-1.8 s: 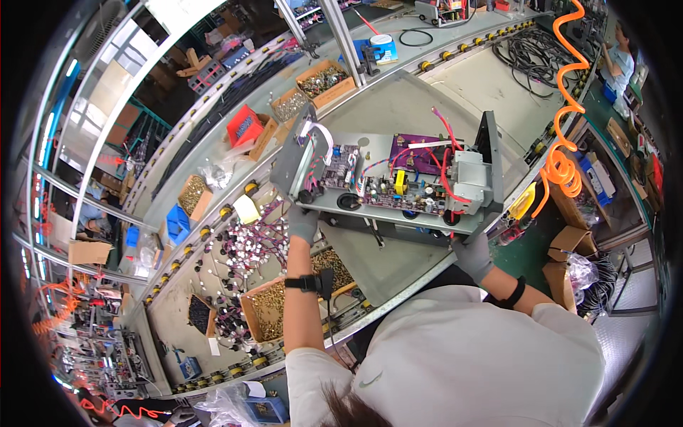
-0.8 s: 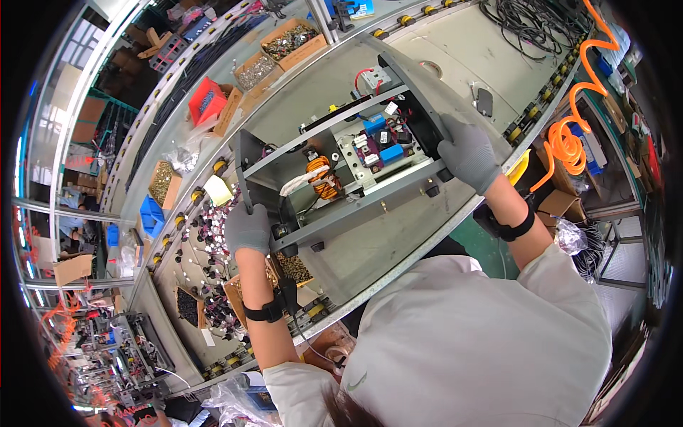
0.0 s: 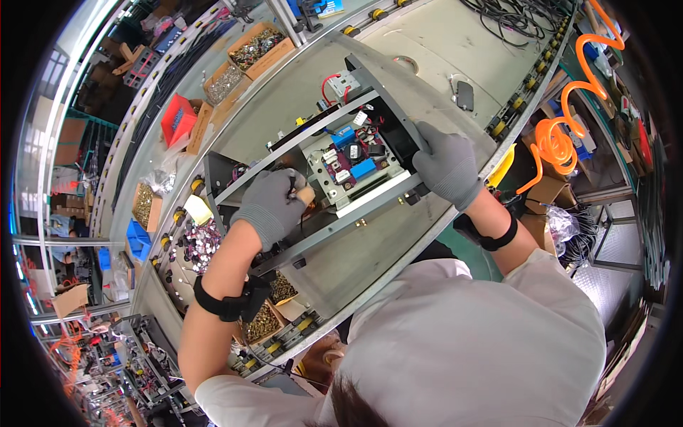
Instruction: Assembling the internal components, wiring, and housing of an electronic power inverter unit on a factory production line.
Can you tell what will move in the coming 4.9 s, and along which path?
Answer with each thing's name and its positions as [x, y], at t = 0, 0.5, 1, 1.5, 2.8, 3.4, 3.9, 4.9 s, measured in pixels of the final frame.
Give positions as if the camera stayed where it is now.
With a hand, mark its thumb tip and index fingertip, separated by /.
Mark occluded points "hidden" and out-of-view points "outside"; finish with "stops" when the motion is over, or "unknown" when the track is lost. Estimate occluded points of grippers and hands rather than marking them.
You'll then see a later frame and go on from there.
gray metal inverter chassis with circuit boards: [326, 171] [324, 176] [325, 174] [324, 171] [328, 179] [318, 185] stops
red and black twisted wire with white connector: [368, 132] [368, 132] [368, 132] [368, 132] [368, 132] [348, 133] [372, 135] [382, 126]
left hand: [305, 194]/[295, 189] [254, 134]/[265, 126] [233, 146]/[238, 132] [308, 135]/[325, 117] [320, 115]/[313, 134] [317, 128]/[317, 143] [343, 147]/[339, 126] [338, 146]/[336, 148]
right hand: [422, 152]/[419, 136] [419, 154]/[415, 135] [408, 148]/[411, 126] [375, 147]/[360, 130] [390, 141]/[381, 112] [360, 158]/[374, 143] [392, 148]/[385, 136] [407, 127]/[414, 113]

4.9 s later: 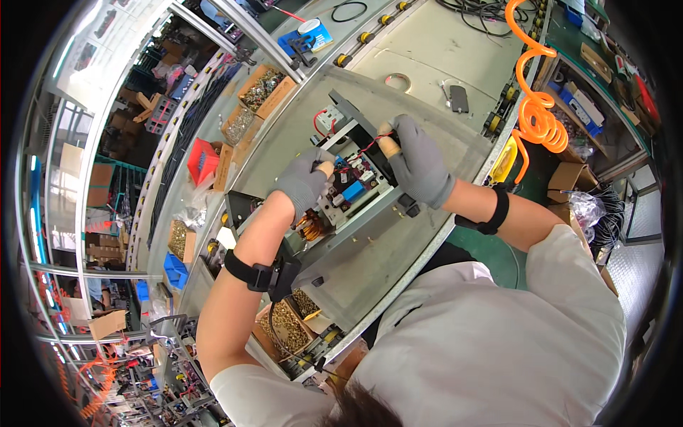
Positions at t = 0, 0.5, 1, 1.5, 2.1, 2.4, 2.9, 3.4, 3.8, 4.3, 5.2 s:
red and black twisted wire with white connector: [366, 147] [360, 157] [337, 124] [352, 128] [319, 165] [324, 172] [315, 173] [314, 172] [316, 169] [303, 165] [292, 188]
left hand: [334, 171]/[334, 172] [322, 178]/[321, 176] [323, 176]/[328, 174] [319, 187]/[316, 200] [311, 170]/[304, 167] [321, 181]/[315, 176] [309, 187]/[307, 189] [317, 183]/[319, 176] [315, 205]/[308, 190] [277, 201]/[280, 190] [266, 200]/[265, 184]
right hand: [386, 143]/[390, 130] [383, 149]/[381, 139] [351, 105]/[352, 87] [374, 98]/[368, 89] [332, 176]/[332, 165] [335, 179]/[340, 171] [333, 178]/[334, 160] [326, 175]/[333, 165] [324, 166]/[334, 160] [331, 133]/[339, 126] [327, 169]/[320, 156]

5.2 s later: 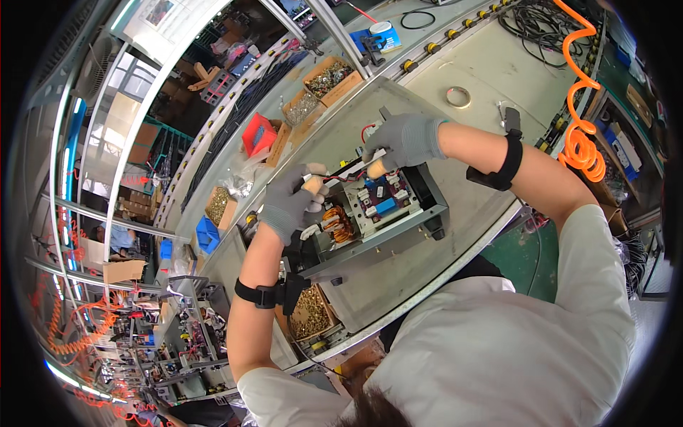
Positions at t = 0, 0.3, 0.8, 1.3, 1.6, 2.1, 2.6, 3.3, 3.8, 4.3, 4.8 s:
red and black twisted wire with white connector: [344, 178] [339, 174] [333, 159] [353, 173] [328, 178] [318, 135] [308, 145] [294, 184] [350, 184] [349, 180] [346, 179]
thin black wire with white connector: hidden hidden hidden hidden hidden [301, 201] [269, 175] [283, 173] [296, 202] [307, 193] [302, 193]
left hand: [318, 185]/[319, 170] [327, 182]/[329, 166] [305, 176]/[298, 171] [332, 191]/[329, 199] [296, 179]/[294, 198] [289, 192]/[298, 199] [296, 190]/[308, 195] [299, 183]/[306, 174] [319, 208]/[320, 211] [317, 200]/[318, 205] [315, 198]/[320, 200]
right hand: [381, 167]/[376, 154] [365, 185]/[373, 176] [369, 171]/[368, 165] [373, 164]/[379, 159] [378, 173]/[375, 163] [323, 142]/[343, 158] [315, 152]/[340, 170] [305, 194]/[329, 203] [328, 176]/[334, 167] [316, 179]/[311, 179] [320, 178]/[306, 191]

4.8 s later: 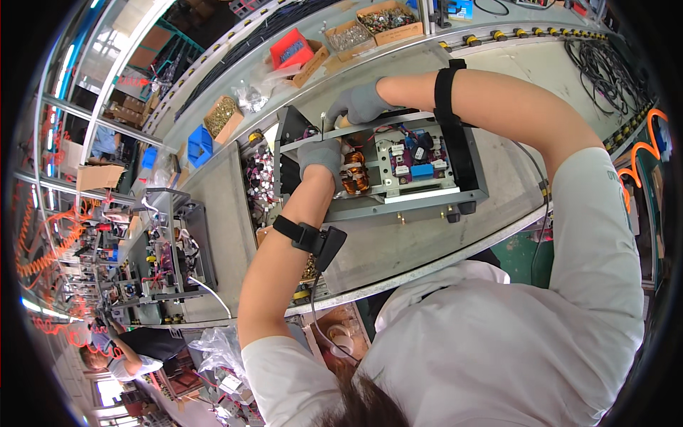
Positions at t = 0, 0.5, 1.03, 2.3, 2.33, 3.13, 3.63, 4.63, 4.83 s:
thin black wire with white connector: [323, 128] [319, 132] [340, 120] [326, 130] [324, 131] hidden hidden hidden hidden
left hand: [337, 138]/[340, 142] [332, 137]/[337, 142] [327, 146]/[338, 149] [345, 137]/[352, 144] [343, 137]/[351, 144] [317, 124]/[312, 121] [366, 116]/[367, 104] [355, 153]/[362, 142] [351, 153]/[359, 143]
right hand: [351, 119]/[329, 128] [345, 124]/[335, 128] [346, 116]/[347, 119] [342, 122]/[328, 127] [342, 123]/[329, 127] [382, 74]/[381, 71] [419, 147]/[422, 131] [394, 141]/[387, 133] [390, 144]/[382, 137]

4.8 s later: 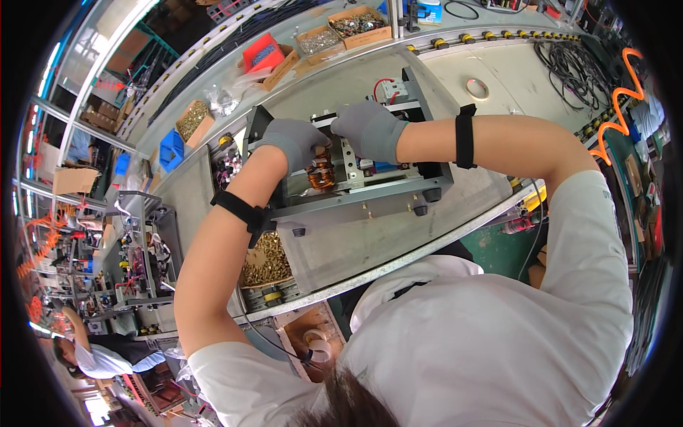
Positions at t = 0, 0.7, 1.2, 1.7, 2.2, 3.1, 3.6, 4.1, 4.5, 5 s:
gray metal inverter chassis with circuit boards: [346, 162] [346, 162] [346, 162] [346, 162] [343, 156] [338, 147] [340, 145] [337, 150] stops
left hand: [318, 150]/[326, 141] [314, 147]/[323, 140] [330, 150]/[328, 142] [339, 141]/[341, 129] [364, 150]/[353, 134] [354, 149]/[349, 133] [352, 152]/[354, 132] [350, 152]/[352, 137] [357, 150]/[353, 140] [359, 154]/[366, 140]
right hand: [356, 141]/[348, 134] [353, 145]/[343, 139] [379, 101]/[372, 93] [417, 159]/[418, 137] [402, 170]/[405, 153] [388, 172]/[392, 163] [389, 170]/[393, 167] [392, 175]/[395, 171] [402, 180]/[403, 173] [402, 183]/[404, 176]

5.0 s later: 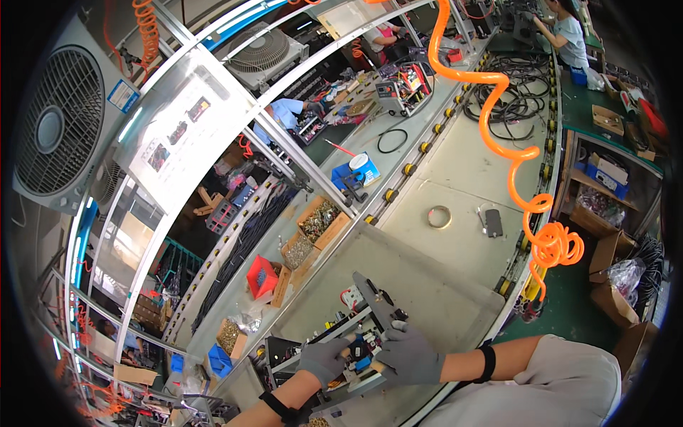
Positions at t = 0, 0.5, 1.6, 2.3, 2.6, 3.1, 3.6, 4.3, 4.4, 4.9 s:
left hand: [349, 352]/[351, 338] [344, 355]/[345, 350] [349, 358]/[344, 355] [343, 365]/[340, 358] [342, 345]/[337, 335] [340, 349]/[335, 336] [343, 346]/[339, 348] [339, 344]/[330, 343] [339, 346]/[326, 341] [325, 355]/[324, 346]
right hand: [383, 365]/[383, 360] [384, 364]/[384, 358] [386, 362]/[385, 356] [371, 358]/[379, 354] [374, 361]/[381, 356] [380, 361]/[384, 356] stops

